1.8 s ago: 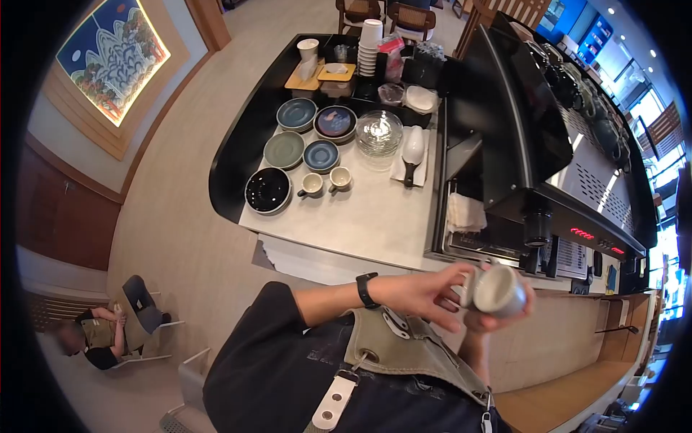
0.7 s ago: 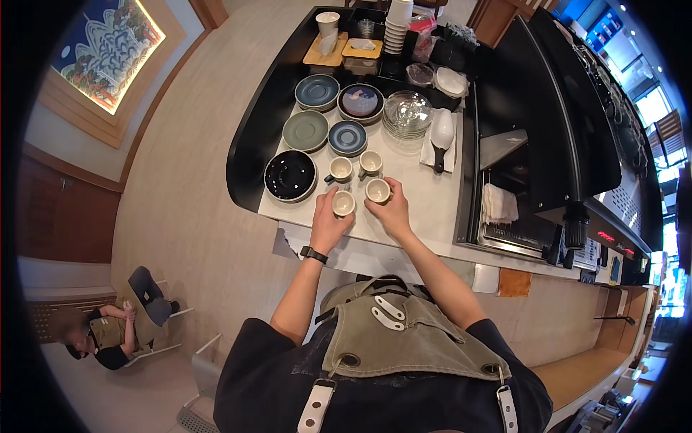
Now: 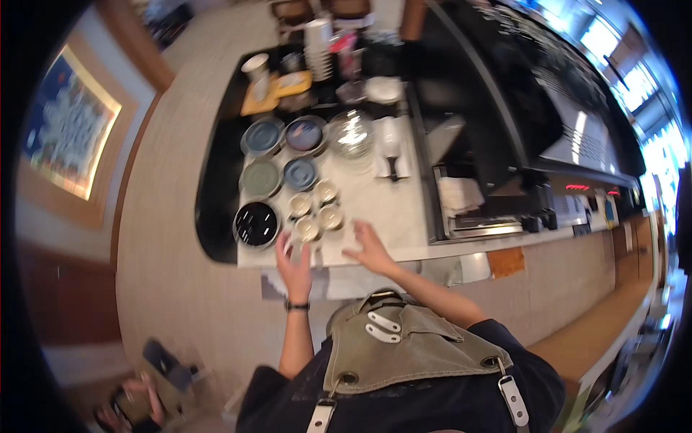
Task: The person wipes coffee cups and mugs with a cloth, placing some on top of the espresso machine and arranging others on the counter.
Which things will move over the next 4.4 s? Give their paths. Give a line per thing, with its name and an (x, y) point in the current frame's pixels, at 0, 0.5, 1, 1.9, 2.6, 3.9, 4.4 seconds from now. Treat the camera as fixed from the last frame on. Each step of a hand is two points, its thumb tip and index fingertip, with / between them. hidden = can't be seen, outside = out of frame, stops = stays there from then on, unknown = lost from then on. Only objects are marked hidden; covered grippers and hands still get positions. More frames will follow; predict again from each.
small green espresso cup: hidden (575, 67) (575, 67) (582, 70) (626, 79) (361, 298) (315, 258)
left hand: (305, 245)/(285, 233) (410, 252)/(405, 238) (436, 250)/(422, 244) (456, 256)/(440, 249) (459, 271)/(444, 275) (364, 324)/(363, 280) (326, 267)/(303, 246)
right hand: (344, 253)/(353, 223) (621, 274)/(620, 262) (606, 81)/(603, 73) (588, 79)/(588, 68) (632, 90)/(636, 78) (401, 289)/(374, 310) (404, 340)/(393, 306)

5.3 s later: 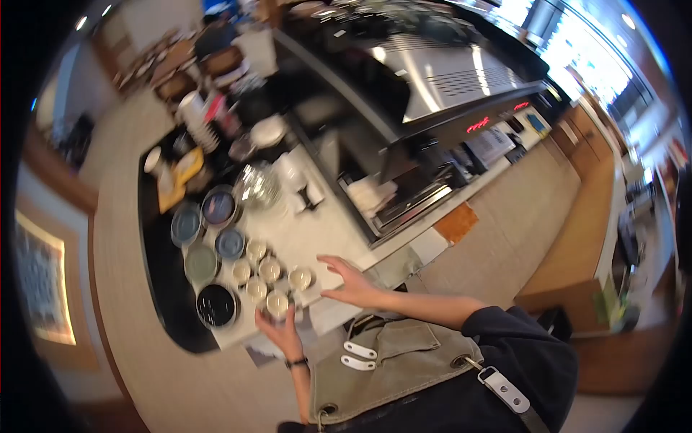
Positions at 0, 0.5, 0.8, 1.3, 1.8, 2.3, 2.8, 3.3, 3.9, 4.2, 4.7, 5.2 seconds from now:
small dusty pink espresso cup: (450, 11) (450, 11) (450, 11) hidden hidden hidden (568, 48) (554, 169) (375, 286) (330, 285) (275, 234) (280, 229)
small dusty pink espresso cup: (435, 7) (435, 7) (435, 7) (434, 4) (438, 8) outside (568, 22) (565, 115) (389, 241) (334, 239) (309, 237) (310, 242)
left hand: (288, 309)/(259, 307) (340, 235)/(345, 241) (380, 212)/(384, 220) (406, 225)/(408, 234) (409, 216)/(408, 227) (397, 242)/(396, 246) (471, 210)/(465, 209) (525, 209)/(539, 159) (376, 304)/(365, 268) (336, 299)/(311, 268) (284, 245)/(269, 222) (281, 243)/(278, 220)
right hand: (324, 293)/(321, 258) (550, 62)/(555, 52) (482, 6)/(477, 0) (432, 10)/(427, 1) (436, 11)/(433, 3) outside (579, 27)/(560, 18) (581, 115)/(555, 105) (423, 239)/(375, 239) (358, 236)/(332, 241) (306, 252)/(311, 221) (312, 254)/(311, 227)

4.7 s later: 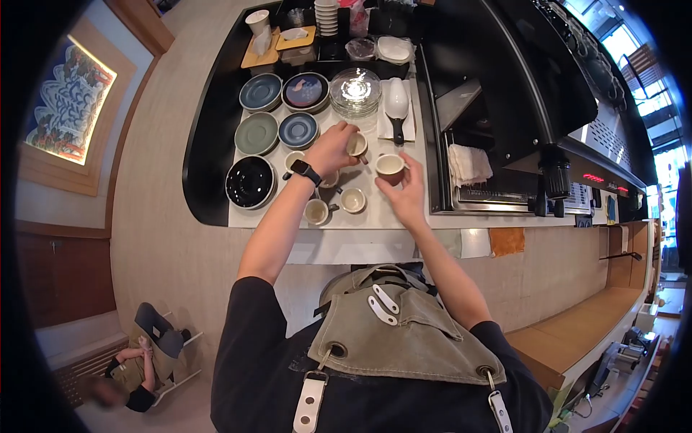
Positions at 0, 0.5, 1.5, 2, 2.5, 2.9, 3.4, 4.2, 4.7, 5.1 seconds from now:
small blue espresso cup: (353, 200) (353, 200) (353, 200) (353, 200) (353, 200) (353, 200) (353, 200) (353, 200) (367, 206) (486, 276)
pale green cloth: (449, 241) (449, 241) (454, 273) (524, 322) (526, 331) (522, 329) (498, 291) (495, 288) (523, 306) (535, 285)
left hand: (359, 161)/(357, 130) (353, 157)/(364, 134) (465, 272)/(471, 252) (519, 330)/(531, 318) (524, 337)/(524, 329) (546, 320)/(538, 314) (404, 202)/(384, 186) (370, 231)/(343, 220) (375, 210)/(361, 196) (484, 275)/(489, 259)
right hand: (378, 181)/(400, 154) (377, 185)/(392, 159) (486, 267)/(483, 266) (557, 327)/(555, 332) (562, 326)/(558, 326) (569, 317)/(560, 317) (538, 303)/(529, 301) (526, 304)/(517, 301) (533, 309)/(524, 306) (539, 299)/(527, 293)

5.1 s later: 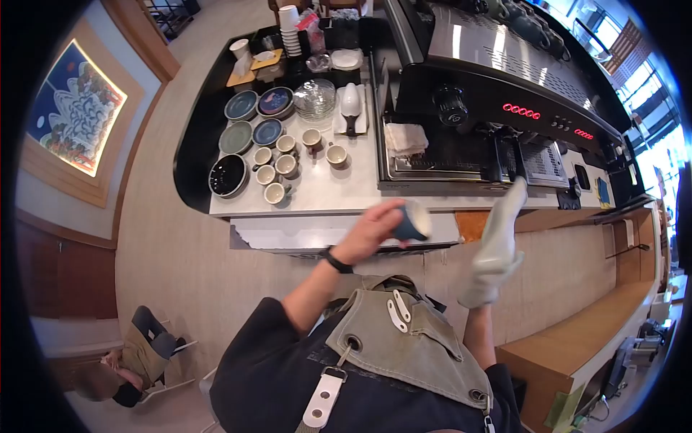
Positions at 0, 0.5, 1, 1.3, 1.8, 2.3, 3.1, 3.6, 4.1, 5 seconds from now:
small blue espresso cup: (410, 222) (429, 237) (440, 214) (443, 218) (448, 225) (490, 281) (527, 241) (527, 260) (543, 248) (541, 292)
pale green cloth: (494, 249) (432, 228) (433, 242) (398, 244) (433, 254) (498, 278) (526, 257) (510, 270) (531, 256) (521, 303)
left hand: (395, 212)/(413, 207) (430, 218)/(440, 214) (431, 209)/(432, 215) (396, 221)/(412, 229) (446, 224)/(447, 217) (496, 271)/(500, 275) (517, 222)/(522, 205) (524, 232)/(526, 235) (549, 214)/(550, 242) (544, 265)/(542, 266)
right hand: (490, 253)/(473, 247) (437, 246)/(443, 228) (436, 233)/(434, 224) (395, 263)/(397, 252) (441, 240)/(435, 230) (488, 300)/(496, 294) (519, 263)/(522, 251) (495, 279)/(501, 269) (516, 276)/(523, 262) (502, 300)/(515, 292)

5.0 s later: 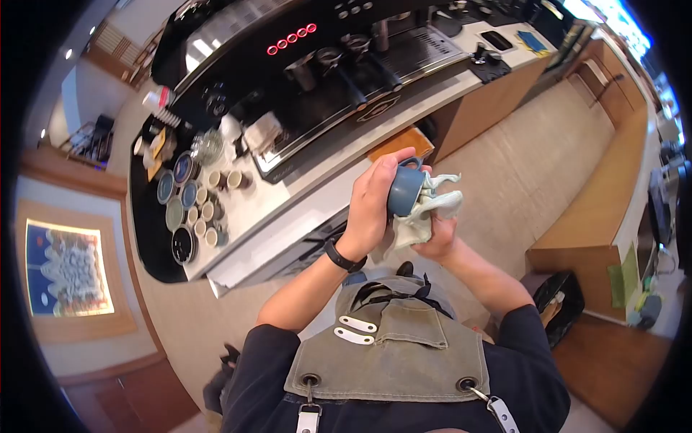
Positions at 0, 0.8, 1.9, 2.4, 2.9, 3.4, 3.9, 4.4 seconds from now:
small blue espresso cup: (405, 191) (261, 268) (229, 272) (236, 213) (232, 208) stops
small dusty pink espresso cup: (237, 180) (237, 180) (237, 180) (237, 180) (237, 180) (236, 177) (224, 204) (206, 250)
pale green cloth: (426, 211) (263, 260) (260, 287) (300, 260) (308, 203) (298, 174) (229, 229) (229, 258)
left hand: (389, 156)/(416, 156) (245, 285)/(259, 242) (240, 284)/(218, 261) (246, 213)/(227, 210) (236, 206)/(209, 197) (243, 174)/(228, 172) (198, 220)/(214, 216) (186, 250)/(201, 241)
right hand: (399, 221)/(401, 205) (281, 275)/(265, 275) (255, 282)/(254, 271) (309, 244)/(297, 238) (333, 174)/(307, 177) (319, 163)/(304, 155) (236, 254)/(216, 239) (227, 271)/(218, 254)

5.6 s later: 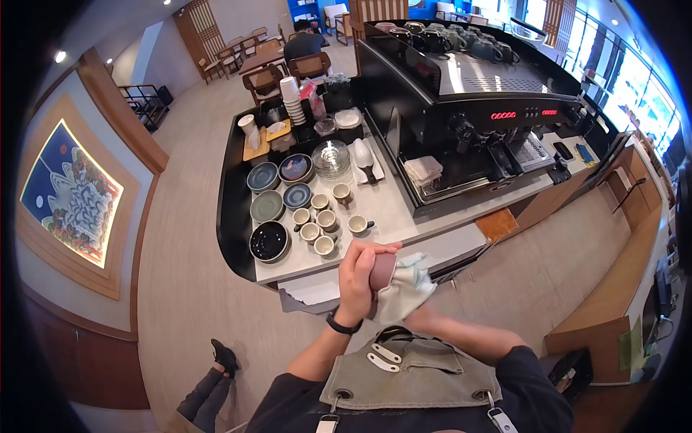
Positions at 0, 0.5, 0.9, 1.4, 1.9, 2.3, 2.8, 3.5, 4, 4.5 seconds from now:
small dusty pink espresso cup: (382, 271) (417, 269) (473, 268) (562, 258) (574, 263) (575, 254) (583, 202) (585, 103) (513, 34) (489, 38)
pale green cloth: (405, 288) (436, 290) (500, 290) (562, 282) (576, 285) (587, 268) (590, 218) (583, 173) (601, 149) (605, 155)
left hand: (369, 249)/(383, 251) (414, 246)/(420, 247) (481, 234)/(490, 238) (577, 243)/(575, 241) (586, 270)/(592, 250) (584, 234)/(572, 235) (590, 193)/(583, 190) (594, 116)/(587, 90) (521, 35)/(509, 26) (497, 37)/(485, 32)
right hand: (384, 293)/(383, 276) (407, 292)/(409, 272) (475, 290)/(478, 271) (551, 277)/(553, 264) (569, 284)/(570, 270) (580, 269)/(578, 259) (587, 219)/(583, 212) (585, 170)/(578, 165) (597, 156)/(598, 151) (598, 158)/(600, 154)

